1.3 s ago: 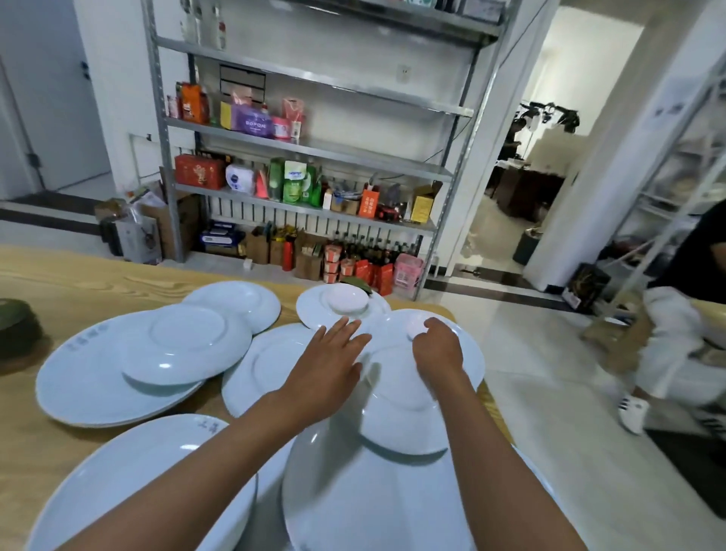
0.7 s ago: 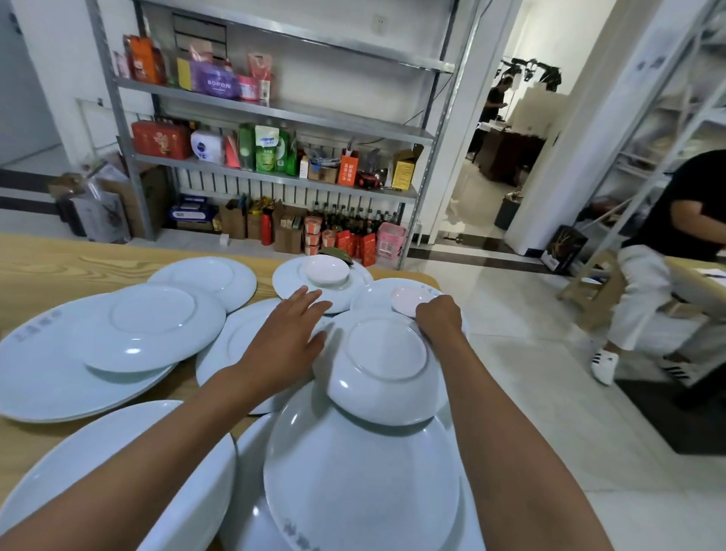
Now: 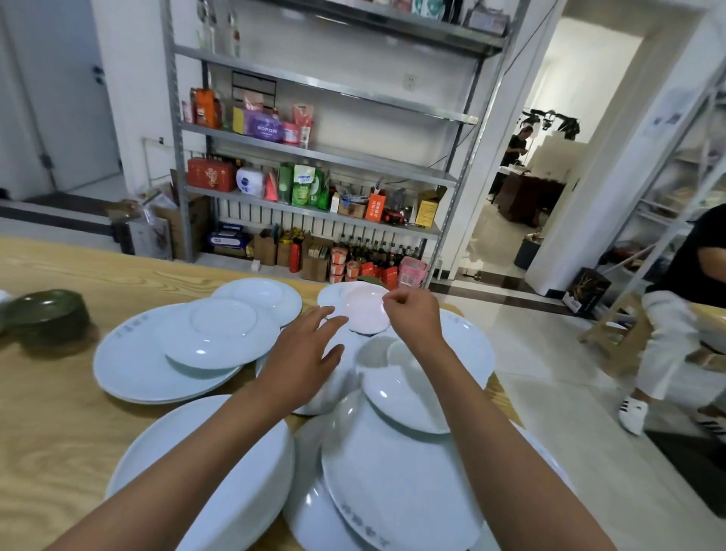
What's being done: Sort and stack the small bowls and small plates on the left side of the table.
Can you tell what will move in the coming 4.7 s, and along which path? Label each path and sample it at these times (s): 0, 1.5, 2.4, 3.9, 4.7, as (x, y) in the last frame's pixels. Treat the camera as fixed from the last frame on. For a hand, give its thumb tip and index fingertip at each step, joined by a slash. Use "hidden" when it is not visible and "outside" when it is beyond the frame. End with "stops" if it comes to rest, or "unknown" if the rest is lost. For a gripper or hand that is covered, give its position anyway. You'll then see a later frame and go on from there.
small white dish: (366, 308) outside outside stops
left hand: (340, 346)/(344, 317) outside (19, 322)/(25, 297) (331, 290)/(333, 277) (312, 280)/(314, 271)
right hand: (393, 307)/(380, 310) outside/(8, 418) (27, 405)/(12, 404) (353, 264)/(373, 270) (337, 246)/(350, 257)

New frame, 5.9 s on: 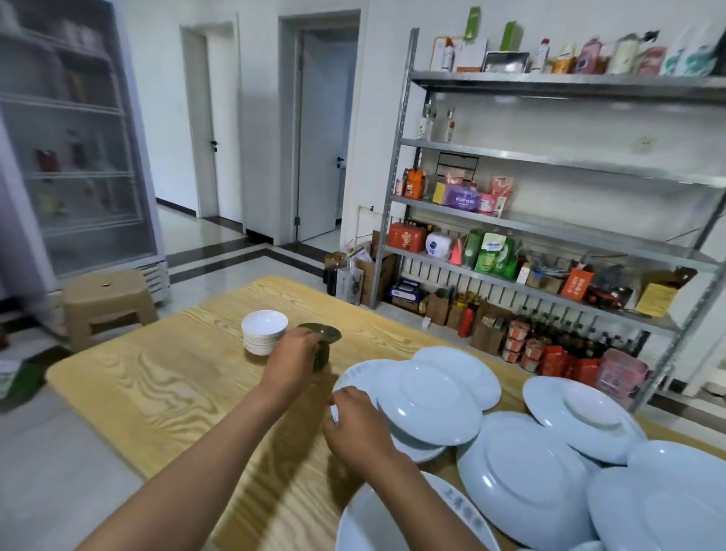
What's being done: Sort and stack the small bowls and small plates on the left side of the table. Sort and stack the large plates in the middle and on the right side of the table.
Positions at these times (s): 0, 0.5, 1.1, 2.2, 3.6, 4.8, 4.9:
small green dish: (321, 333) (309, 338) stops
small white dish: (592, 404) (592, 404) hidden (511, 386) (256, 316) (260, 324) (260, 324)
left hand: (313, 357)/(323, 342) (319, 361)/(323, 342) (481, 400)/(497, 372) (492, 402)/(504, 374) (246, 328)/(249, 324) (249, 479)/(259, 437) (246, 506)/(258, 460)
right hand: (331, 411)/(332, 400) (392, 397)/(388, 380) (549, 375)/(556, 364) (526, 397)/(512, 401) (251, 454)/(256, 453) (290, 539)/(284, 495) outside/(321, 535)

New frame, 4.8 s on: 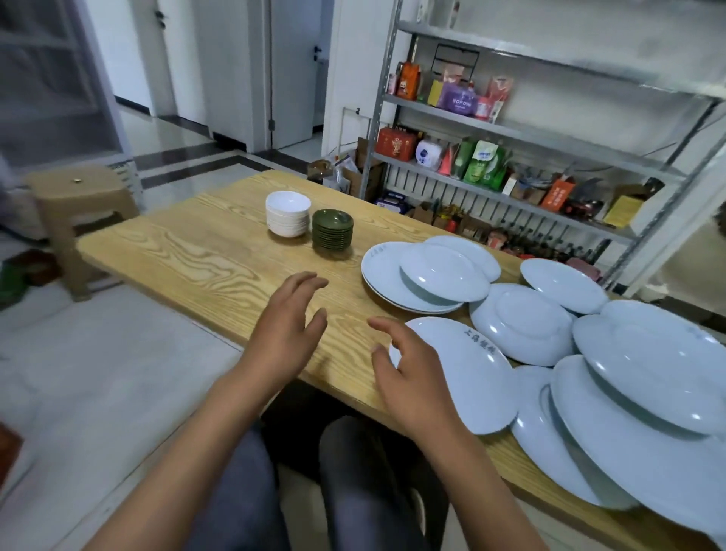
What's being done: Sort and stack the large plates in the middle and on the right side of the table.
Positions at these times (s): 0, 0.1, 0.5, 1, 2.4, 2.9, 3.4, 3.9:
white plate with lettering: (456, 373) (456, 373) (456, 373) (456, 373) (375, 295) (292, 277) stops
left hand: (323, 311)/(327, 281) (330, 326)/(333, 294) (347, 340)/(348, 306) (399, 334)/(407, 301) (326, 290)/(326, 254) (304, 314)/(299, 304) (267, 361)/(288, 311) (372, 287)/(377, 265)
right hand: (376, 340)/(364, 314) (407, 362)/(398, 337) (436, 368)/(430, 346) (493, 402)/(496, 402) (424, 330)/(438, 360) (333, 297)/(334, 307) (343, 295)/(340, 306) (419, 294)/(436, 261)

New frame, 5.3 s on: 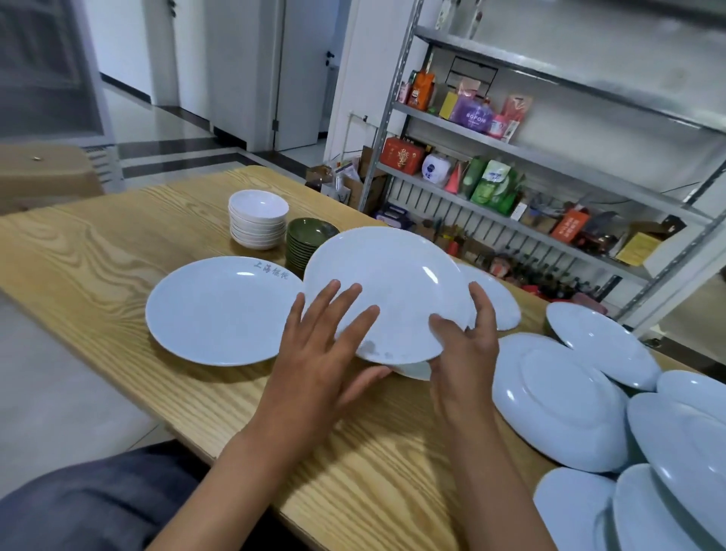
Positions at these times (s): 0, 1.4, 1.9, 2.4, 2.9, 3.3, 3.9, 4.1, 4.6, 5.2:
medium white plate: (388, 294) (238, 315) stops
large white plate with lettering: (413, 370) (415, 325) (406, 366) (408, 404) stops
small white plate: (495, 299) (495, 299) (495, 299) (495, 299) (495, 299) (465, 293) (449, 294) (450, 295) (447, 290) (432, 175)
left hand: (384, 361)/(370, 311) (288, 371)/(273, 370) (339, 382)/(344, 371) (363, 405)/(381, 380) (436, 312)/(443, 273) (426, 313)/(434, 281) (417, 268)/(429, 246) (410, 301)/(411, 305) (402, 301)/(395, 307) (365, 208)/(364, 119)
right hand: (432, 317)/(466, 283) (367, 357)/(369, 349) (390, 432)/(366, 401) (407, 468)/(397, 415) (475, 315)/(476, 299) (487, 284)/(495, 287) (447, 287)/(477, 290) (446, 289)/(478, 290) (467, 273)/(476, 285) (430, 168)/(435, 170)

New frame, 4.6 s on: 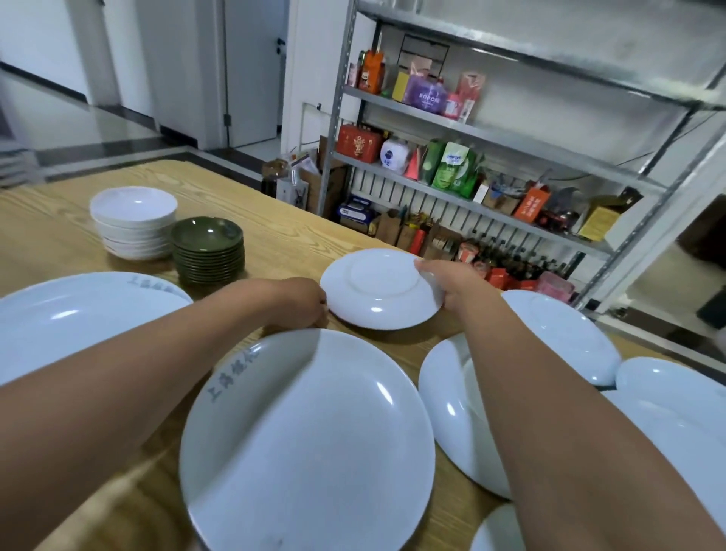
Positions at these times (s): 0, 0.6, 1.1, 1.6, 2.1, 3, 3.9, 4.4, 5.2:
small white plate: (381, 289) (287, 154) outside (72, 320) (98, 332) (108, 325) stops
large white plate: (675, 443) (675, 443) (675, 443) (675, 443) (675, 443) hidden (700, 510) (719, 482) (425, 415)
left hand: (325, 308)/(320, 315) (199, 194)/(166, 59) outside outside outside/(28, 360) outside/(466, 420) outside outside outside/(418, 516)
right hand: (406, 267)/(421, 278) (292, 132)/(299, 134) outside (115, 344)/(112, 317) (164, 361)/(160, 353) (571, 474)/(553, 444) outside outside (591, 494)/(565, 426)

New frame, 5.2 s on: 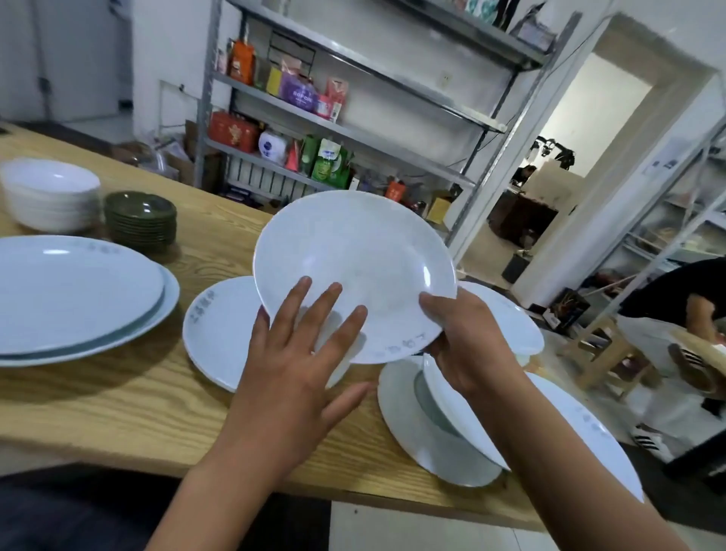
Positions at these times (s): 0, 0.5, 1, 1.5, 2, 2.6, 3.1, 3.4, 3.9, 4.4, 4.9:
large white plate: (354, 276) (276, 333) (277, 346) stops
small white plate: (412, 271) (412, 271) (412, 271) (412, 271) (386, 260) (380, 254) (382, 241) (377, 209) (279, 197) (78, 261) outside
left hand: (368, 381)/(357, 316) (304, 386)/(282, 381) (310, 419)/(273, 422) (313, 371)/(290, 372) (308, 340)/(294, 326) (318, 333)/(306, 325) (321, 336)/(308, 332) (321, 341)/(309, 332) (255, 318)/(241, 261) (145, 322)/(129, 306) (96, 326)/(86, 347)
right hand: (423, 298)/(412, 278) (363, 310)/(374, 291) (372, 341)/(380, 294) (378, 290)/(387, 283) (382, 267)/(407, 253) (376, 264)/(394, 267) (399, 263)/(390, 244) (393, 232)/(393, 207) (325, 207)/(320, 195) (184, 237)/(179, 245) (171, 249)/(171, 245)

